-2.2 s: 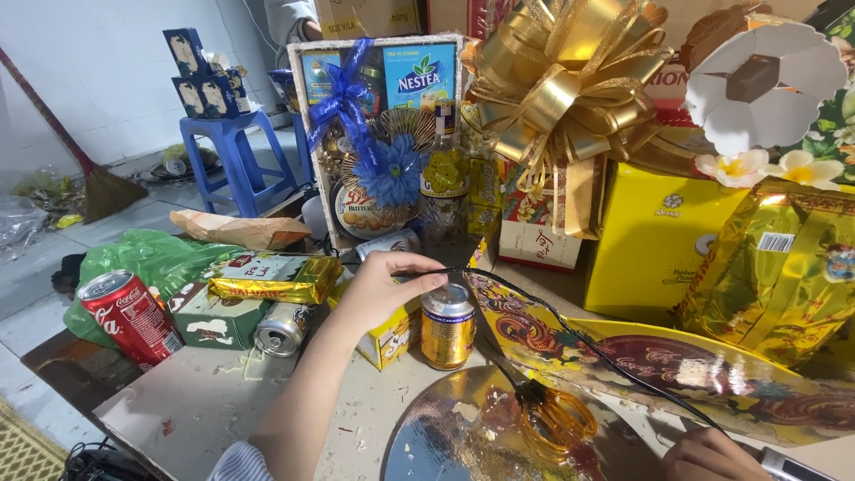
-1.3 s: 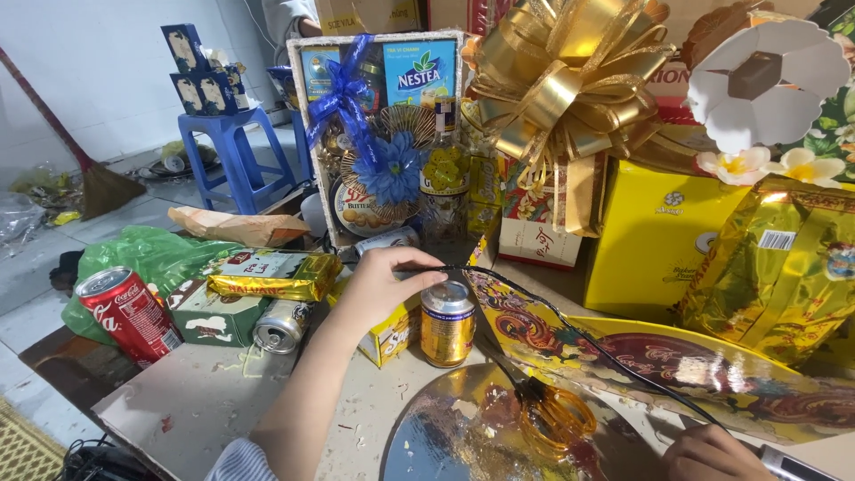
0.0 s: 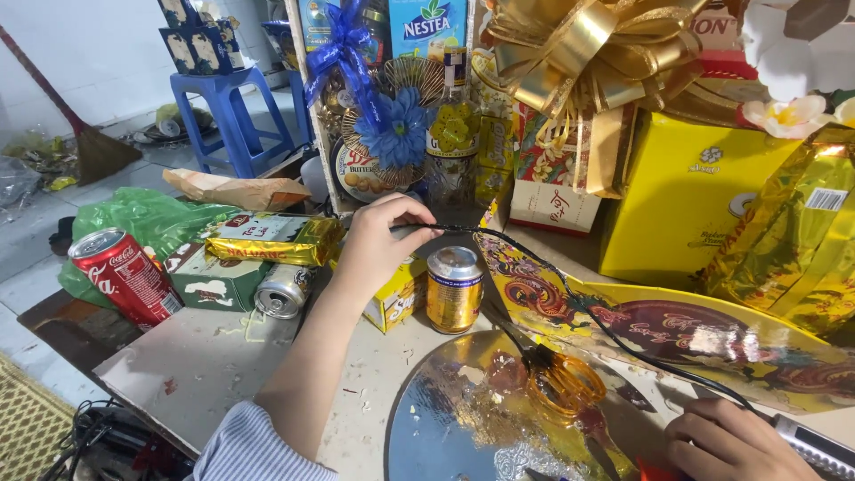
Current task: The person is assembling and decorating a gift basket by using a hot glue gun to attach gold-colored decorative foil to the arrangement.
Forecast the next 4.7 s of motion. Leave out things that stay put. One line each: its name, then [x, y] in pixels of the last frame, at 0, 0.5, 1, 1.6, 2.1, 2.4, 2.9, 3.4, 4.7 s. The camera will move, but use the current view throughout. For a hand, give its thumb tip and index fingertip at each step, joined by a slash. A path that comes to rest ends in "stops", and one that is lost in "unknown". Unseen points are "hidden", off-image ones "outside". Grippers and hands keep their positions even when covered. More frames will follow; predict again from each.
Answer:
left hand: [434, 232]/[433, 224] [434, 232]/[432, 224] [434, 231]/[432, 223] [433, 231]/[430, 223] [433, 231]/[430, 223] [432, 231]/[429, 222] [430, 234]/[425, 223] [423, 227]/[437, 222] [424, 209]/[432, 231]

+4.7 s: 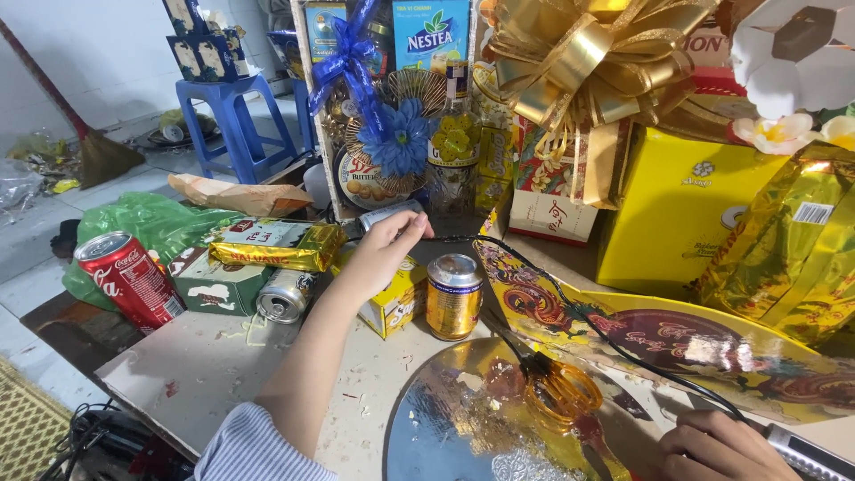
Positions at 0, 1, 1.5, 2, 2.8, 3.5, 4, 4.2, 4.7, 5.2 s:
black power cord: [558, 289] [560, 287] [560, 289] [563, 290] [560, 287] [562, 287] [551, 299] [550, 315] [555, 299] [557, 288]
left hand: [425, 218]/[433, 239] [422, 207]/[419, 252] [433, 214]/[432, 254] [446, 221]/[413, 254] [447, 226]/[411, 253] [441, 222]/[421, 256] [419, 206]/[426, 241] [413, 201]/[416, 241] [440, 220]/[434, 226] [453, 233]/[452, 228]
right hand: [647, 469]/[664, 471] [647, 472]/[663, 472] [646, 479]/[662, 472] outside/[665, 473] outside/[668, 473] outside/[669, 476] outside/[665, 471] outside/[664, 472] [650, 477]/[671, 476] [646, 479]/outside

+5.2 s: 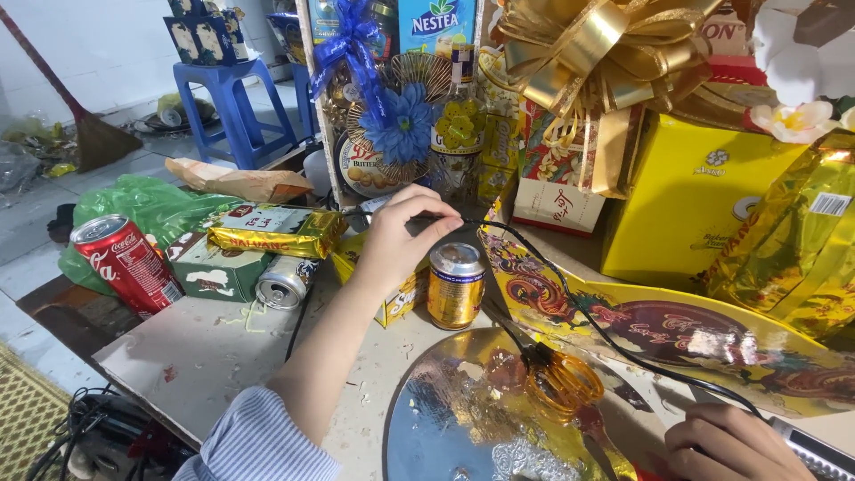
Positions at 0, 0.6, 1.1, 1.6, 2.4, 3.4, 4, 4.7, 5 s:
left hand: [457, 221]/[456, 216] [444, 227]/[449, 211] [439, 220]/[442, 222] [437, 218]/[443, 216] [442, 222]/[443, 223] [446, 236]/[440, 207] [445, 242]/[449, 213] [445, 241]/[445, 220] [445, 241]/[445, 221]

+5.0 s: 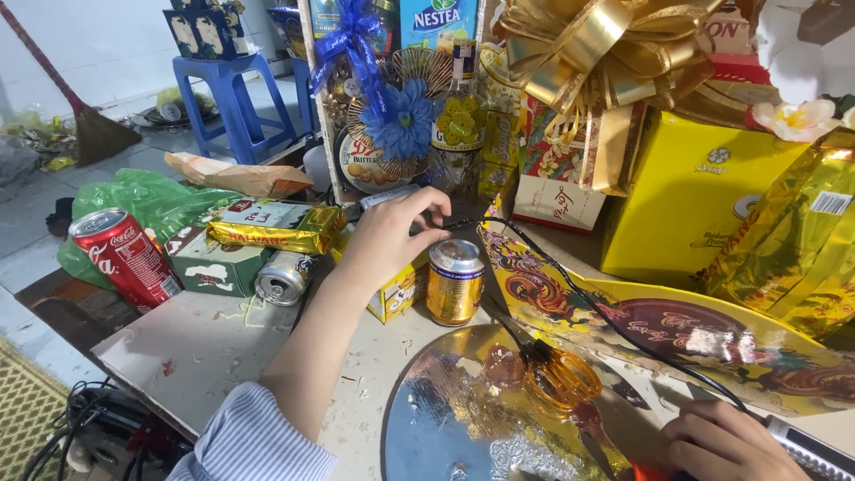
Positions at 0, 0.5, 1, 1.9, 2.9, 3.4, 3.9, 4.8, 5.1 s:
left hand: [445, 237]/[445, 217] [446, 237]/[430, 230] [447, 237]/[435, 230] [439, 228]/[410, 234] [440, 222]/[433, 216] [440, 222]/[418, 222] [439, 240]/[437, 215] [423, 233]/[432, 207] [427, 231]/[436, 207]

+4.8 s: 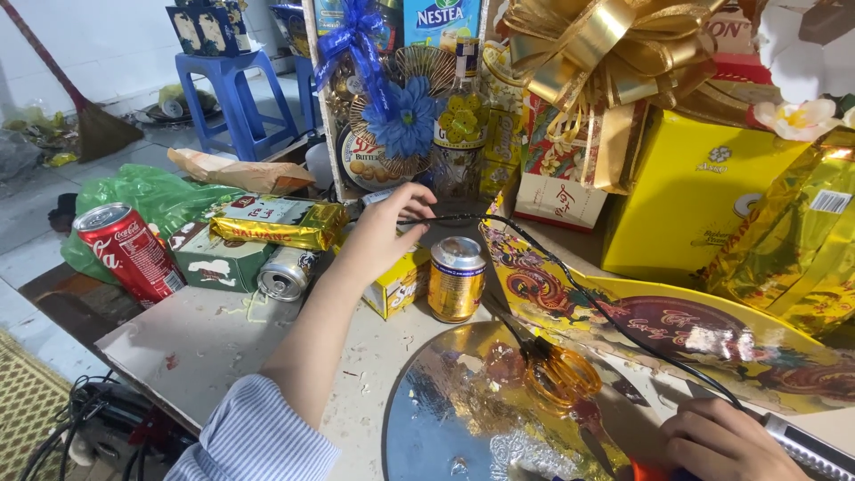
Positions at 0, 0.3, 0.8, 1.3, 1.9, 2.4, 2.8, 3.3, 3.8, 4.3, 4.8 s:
blue hot glue gun: [673, 473] [674, 475] [677, 479] outside outside outside outside outside outside outside outside
black power cord: [565, 269] [564, 268] [565, 268] [570, 271] [575, 271] [579, 282] [578, 286] [583, 284] stops
left hand: [424, 231]/[433, 204] [428, 229]/[438, 205] [424, 226]/[438, 201] [424, 227]/[440, 200] [429, 234]/[448, 211] [438, 229]/[453, 212] [445, 228]/[458, 216] stops
right hand: [652, 478]/[662, 458] [649, 479]/[664, 461] outside/[660, 459] outside/[667, 467] [671, 476]/[683, 468] [671, 456]/[675, 466] [664, 467]/[663, 474] [685, 459]/[686, 467] outside/[675, 468] outside/[665, 472] [689, 463]/[687, 466]

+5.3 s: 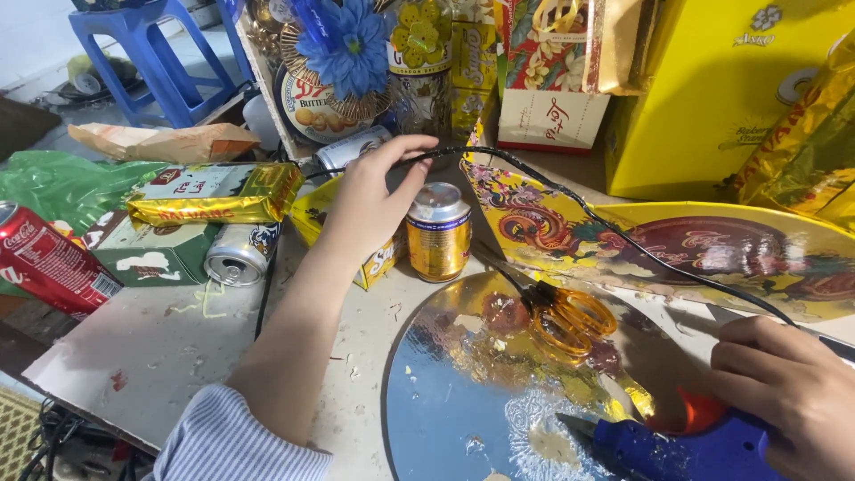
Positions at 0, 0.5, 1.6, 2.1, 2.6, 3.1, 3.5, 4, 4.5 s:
blue hot glue gun: [689, 452] [693, 453] [670, 443] [673, 449] [677, 440] [674, 447] [675, 447] [676, 452] [679, 457]
right hand: [752, 389]/[701, 381] [710, 400]/[701, 383] [681, 397]/[680, 383] [679, 402]/[682, 390] [682, 392]/[697, 386] [676, 401]/[686, 393] [681, 400]/[688, 394] stops

